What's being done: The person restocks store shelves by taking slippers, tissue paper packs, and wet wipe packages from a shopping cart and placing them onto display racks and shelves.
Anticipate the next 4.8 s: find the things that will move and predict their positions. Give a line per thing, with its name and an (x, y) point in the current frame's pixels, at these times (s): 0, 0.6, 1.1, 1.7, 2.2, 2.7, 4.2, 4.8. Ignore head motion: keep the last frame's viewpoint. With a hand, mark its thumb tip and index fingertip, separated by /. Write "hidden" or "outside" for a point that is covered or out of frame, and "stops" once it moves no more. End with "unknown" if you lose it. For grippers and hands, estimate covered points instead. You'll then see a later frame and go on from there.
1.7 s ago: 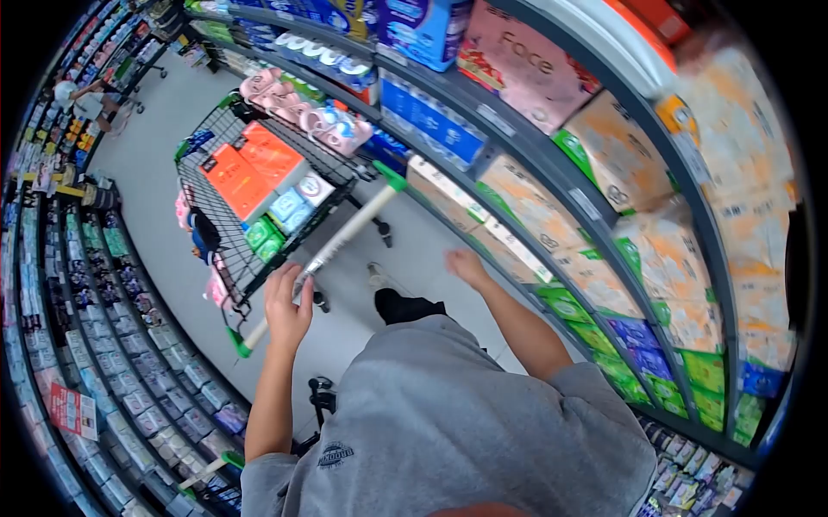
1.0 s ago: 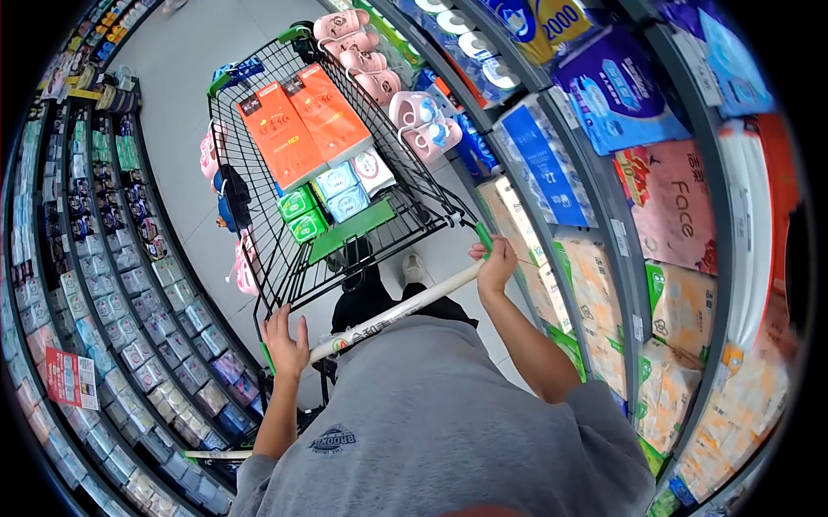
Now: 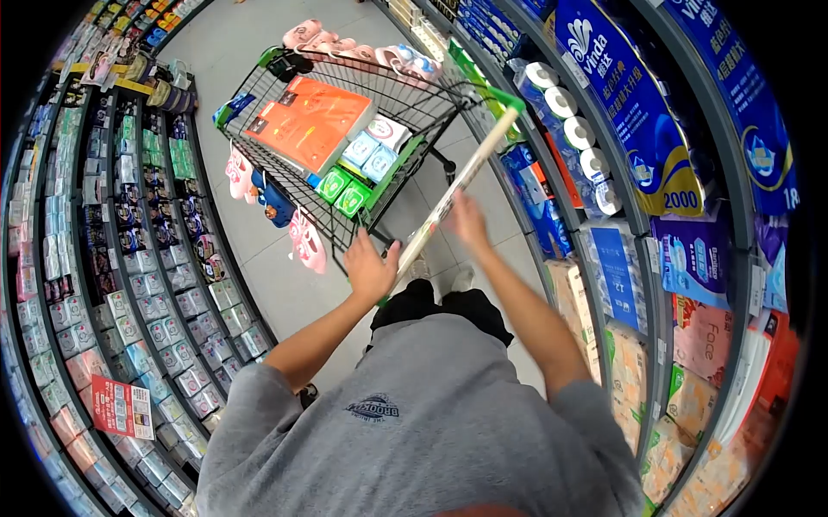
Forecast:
black wire shopping cart with green trim: (347, 158) (388, 73) (334, 66) (598, 102) stops
left hand: (396, 246)/(360, 228) (374, 156)/(365, 156) (323, 274)/(321, 279) (260, 164)/(254, 171) (265, 162)/(266, 170) (261, 158)/(265, 169) unknown
right hand: (459, 190)/(455, 204) (479, 110)/(481, 122) (478, 47)/(487, 56) (350, 93)/(361, 88) (325, 110)/(337, 118) (327, 102)/(347, 109) (732, 475)/(732, 475) (751, 439)/(745, 451)

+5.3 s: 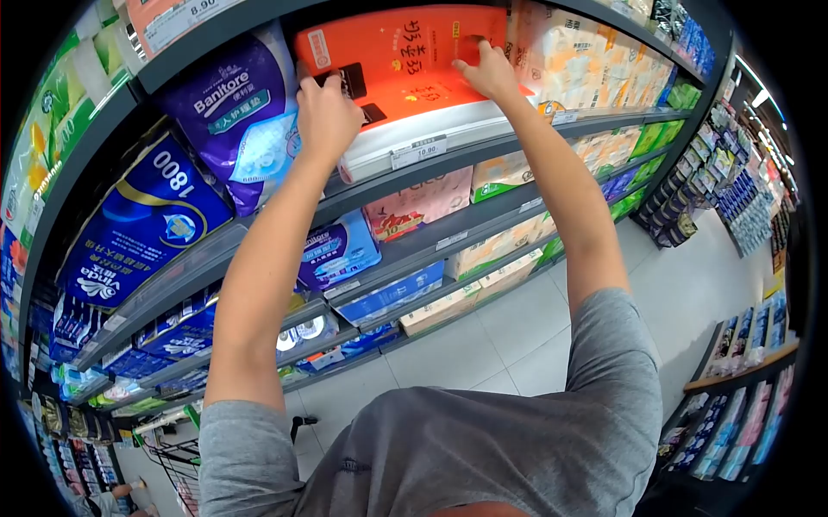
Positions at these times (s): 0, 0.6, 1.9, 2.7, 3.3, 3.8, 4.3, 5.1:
large orange tissue pack: outside outside outside outside outside outside outside (234, 430)
left hand: (342, 97)/(337, 71) (360, 118)/(348, 92) (274, 495)/(272, 491) outside outside outside outside (172, 449)/(129, 412)
right hand: (454, 62)/(478, 43) (392, 140)/(396, 111) (361, 383)/(363, 383) (238, 511)/(241, 504) (234, 510)/(241, 505) (225, 511)/(227, 496) (159, 501)/(147, 478) (439, 375)/(441, 309)

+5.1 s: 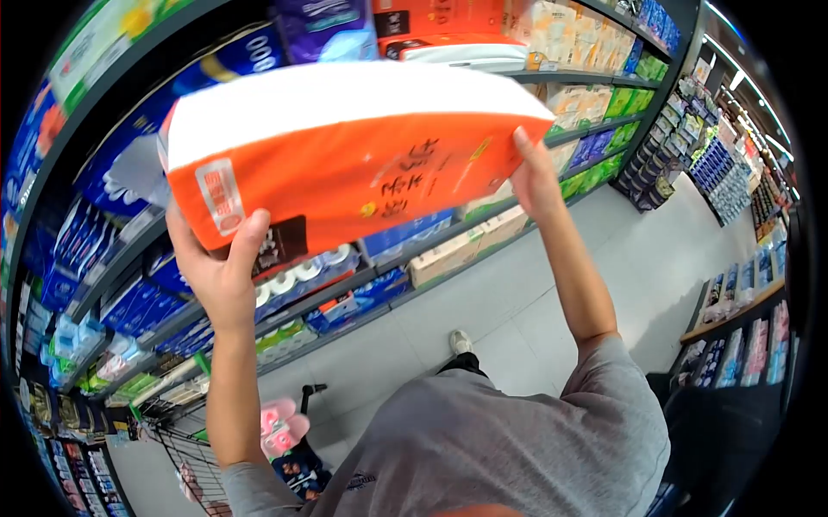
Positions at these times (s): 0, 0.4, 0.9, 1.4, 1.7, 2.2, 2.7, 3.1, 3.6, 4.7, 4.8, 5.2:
black wire shopping cart with green trim: (197, 452) (197, 452) (197, 452) (197, 452) (197, 452) (197, 452) (197, 452) (197, 452) (197, 452) (221, 500) (218, 498) (209, 488)
large orange tissue pack: (362, 162) (480, 25) (471, 22) (466, 17) (460, 21) (449, 19) stops
left hand: (255, 210)/(202, 177) (434, 19)/(399, 10) (425, 14)/(391, 14) (421, 20)/(386, 3) (415, 27)/(385, 7) (422, 300)/(409, 297) (529, 432)/(523, 439) (521, 450)/(517, 452) (485, 505)/(480, 499) outside outside outside
right hand: (520, 128)/(505, 110) (555, 14)/(546, 11) (525, 14)/(522, 12) (513, 28)/(524, 20) (508, 28)/(520, 20) (506, 252)/(509, 254) (533, 274)/(537, 276) (479, 288)/(482, 289) (473, 359)/(472, 358) (189, 363)/(199, 350) (188, 366)/(203, 355) (195, 374)/(212, 362)

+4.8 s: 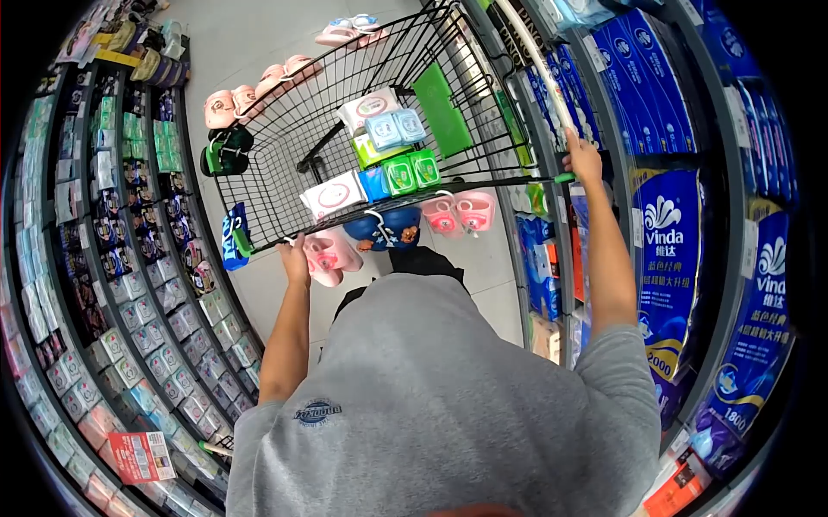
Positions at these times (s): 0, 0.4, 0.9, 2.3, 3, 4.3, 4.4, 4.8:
black wire shopping cart with green trim: (365, 149) (373, 109) (343, 86) outside outside outside stops
light blue wet wipes pack: (383, 132) (383, 132) (383, 132) (383, 132) (383, 132) (350, 44) (343, 42) (359, 5)
left hand: (302, 235)/(283, 241) (288, 210)/(280, 218) (263, 176)/(258, 185) (250, 72)/(230, 82) (257, 41)/(237, 57) outside/(335, 2) outside outside
right hand: (566, 130)/(569, 150) (554, 137)/(559, 162) (532, 136)/(536, 160) (482, 3)/(500, 26) outside (344, 0)/(348, 5) outside/(346, 3) outside

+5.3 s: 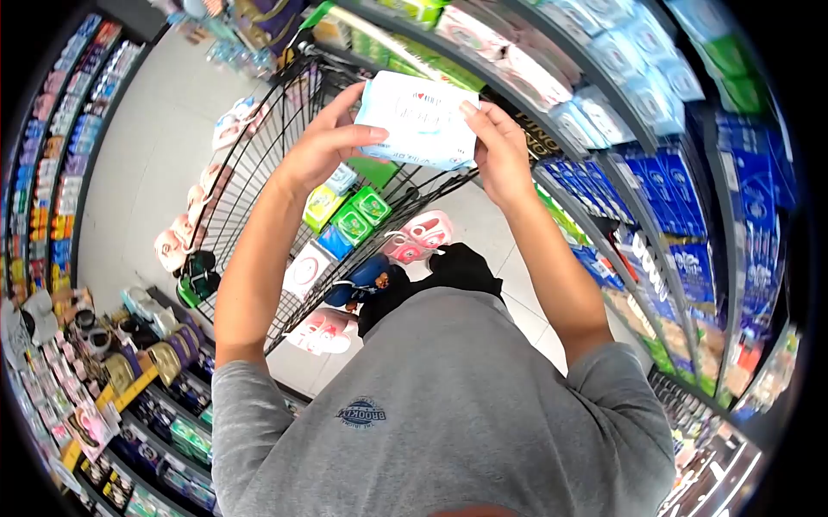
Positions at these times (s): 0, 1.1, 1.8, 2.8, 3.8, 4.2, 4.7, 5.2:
light blue wet wipes pack: (418, 120) (640, 47) (630, 37) (651, 43) hidden hidden hidden hidden
light blue wet wipes pack: (342, 178) (342, 178) (342, 178) hidden (352, 174) (356, 179) (333, 204) (357, 157)
left hand: (382, 131)/(384, 91) (649, 52)/(668, 32) (633, 35)/(644, 17) (460, 109)/(452, 107) (333, 198)/(325, 200) (333, 178)/(321, 183) (300, 200)/(294, 202) (310, 162)/(315, 152)
right hand: (467, 108)/(459, 106) (668, 82)/(683, 72) (646, 66)/(658, 58) (599, 128)/(598, 118) (341, 187)/(348, 178) (341, 177)/(346, 173) (326, 199)/(332, 203) (363, 158)/(354, 158)

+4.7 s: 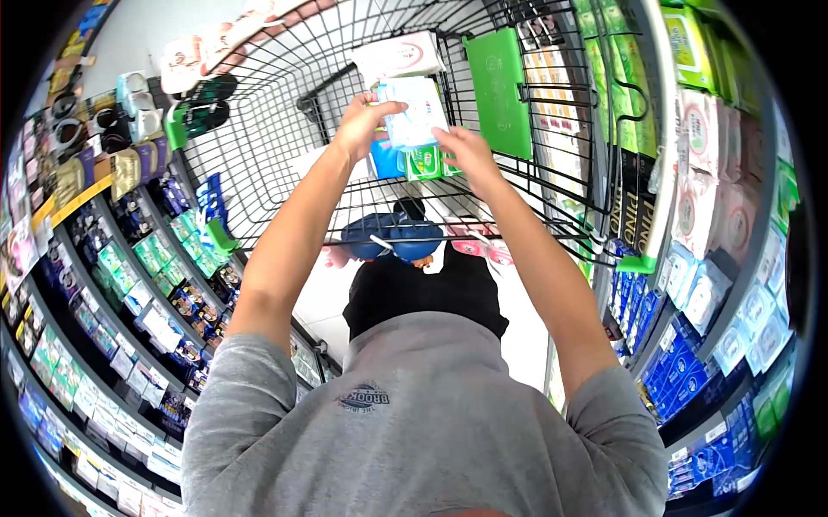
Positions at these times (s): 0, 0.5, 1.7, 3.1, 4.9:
light blue wet wipes pack: (413, 111) (576, 212) (746, 383) (757, 354) hidden
left hand: (405, 106)/(389, 97) (577, 192)/(552, 137) (755, 367)/(760, 382) (764, 349)/(771, 348) (341, 254)/(329, 250)
right hand: (437, 131)/(435, 133) (616, 252)/(585, 202) (737, 388)/(742, 397) (747, 355)/(753, 358) (521, 278)/(521, 282)

